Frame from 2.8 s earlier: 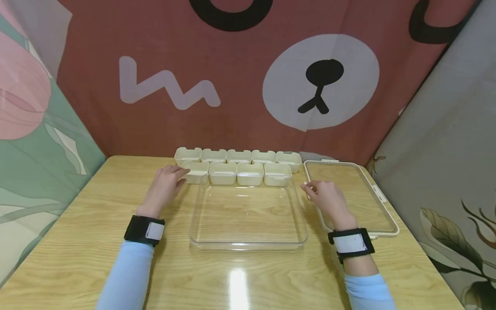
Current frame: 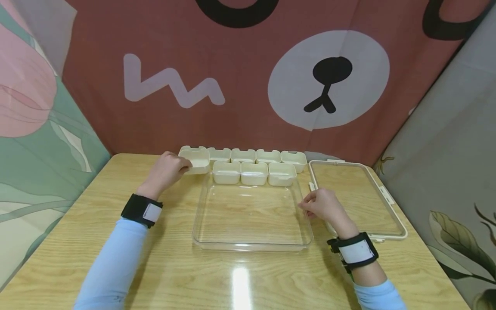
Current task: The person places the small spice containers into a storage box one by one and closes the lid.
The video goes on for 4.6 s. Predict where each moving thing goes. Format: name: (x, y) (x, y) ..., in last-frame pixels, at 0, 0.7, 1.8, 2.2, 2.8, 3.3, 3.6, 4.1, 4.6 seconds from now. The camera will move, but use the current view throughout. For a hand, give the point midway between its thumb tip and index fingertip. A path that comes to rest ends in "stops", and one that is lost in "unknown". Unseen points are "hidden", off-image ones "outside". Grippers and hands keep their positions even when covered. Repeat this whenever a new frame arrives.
small cream spice container: (195, 164) (211, 158) (223, 182) (222, 185) (223, 188) stops
left hand: (191, 168) (206, 170) (218, 189) (216, 191) (214, 193) (214, 193) (216, 193) (219, 186) (221, 163)

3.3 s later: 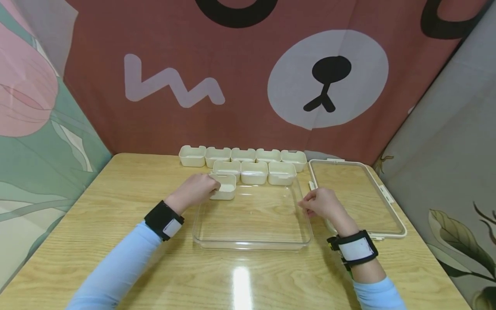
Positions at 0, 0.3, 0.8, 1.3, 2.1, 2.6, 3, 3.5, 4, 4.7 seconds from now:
small cream spice container: (227, 169) (227, 169) (227, 169) (227, 169) (227, 169) (228, 170) (229, 170) (229, 168) (228, 160) (243, 166)
left hand: (214, 191) (216, 192) (219, 185) (221, 162) (218, 171) (218, 175) (218, 173) (219, 171) (218, 163) (229, 170)

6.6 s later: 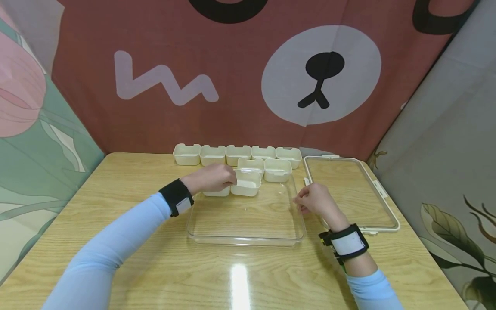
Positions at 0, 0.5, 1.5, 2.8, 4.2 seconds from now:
left hand: (234, 185) (233, 186) (237, 190) (243, 165) (237, 169)

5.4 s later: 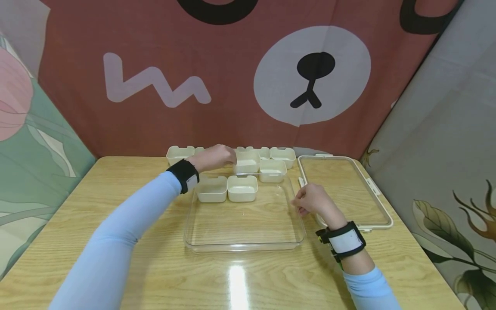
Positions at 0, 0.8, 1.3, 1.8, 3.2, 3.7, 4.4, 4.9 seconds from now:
small cream spice container: (246, 162) (267, 166) (276, 173) (274, 180) (272, 187) stops
left hand: (237, 167) (248, 169) (261, 175) (257, 179) (255, 187) (260, 189) (261, 166) (266, 165)

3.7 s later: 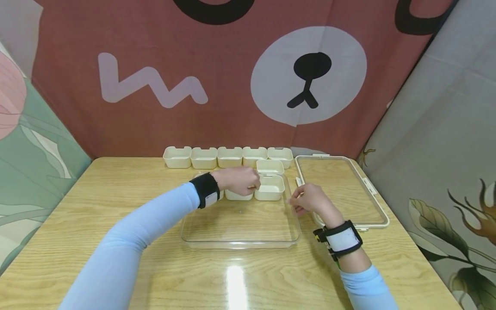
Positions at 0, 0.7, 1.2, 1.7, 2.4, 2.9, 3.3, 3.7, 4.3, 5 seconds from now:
small cream spice container: (270, 168) (270, 168) (270, 168) (270, 168) (270, 168) (274, 167) (275, 163) (266, 159) (250, 169) (229, 194)
left hand: (258, 189) (259, 166) (263, 165) (258, 168) (258, 168) (259, 168) (260, 164) (254, 165) (236, 177) (213, 200)

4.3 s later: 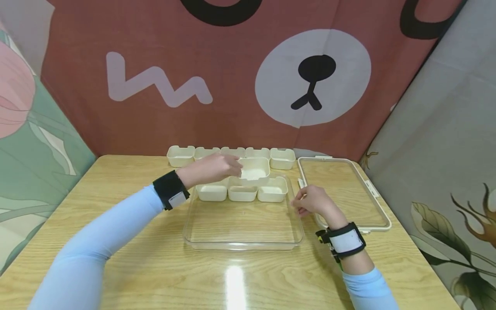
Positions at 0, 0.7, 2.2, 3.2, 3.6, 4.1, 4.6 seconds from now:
small cream spice container: (254, 170) (234, 194) (211, 205) stops
left hand: (239, 176) (216, 199) (193, 210) (198, 215) (201, 194) (173, 160) (174, 158)

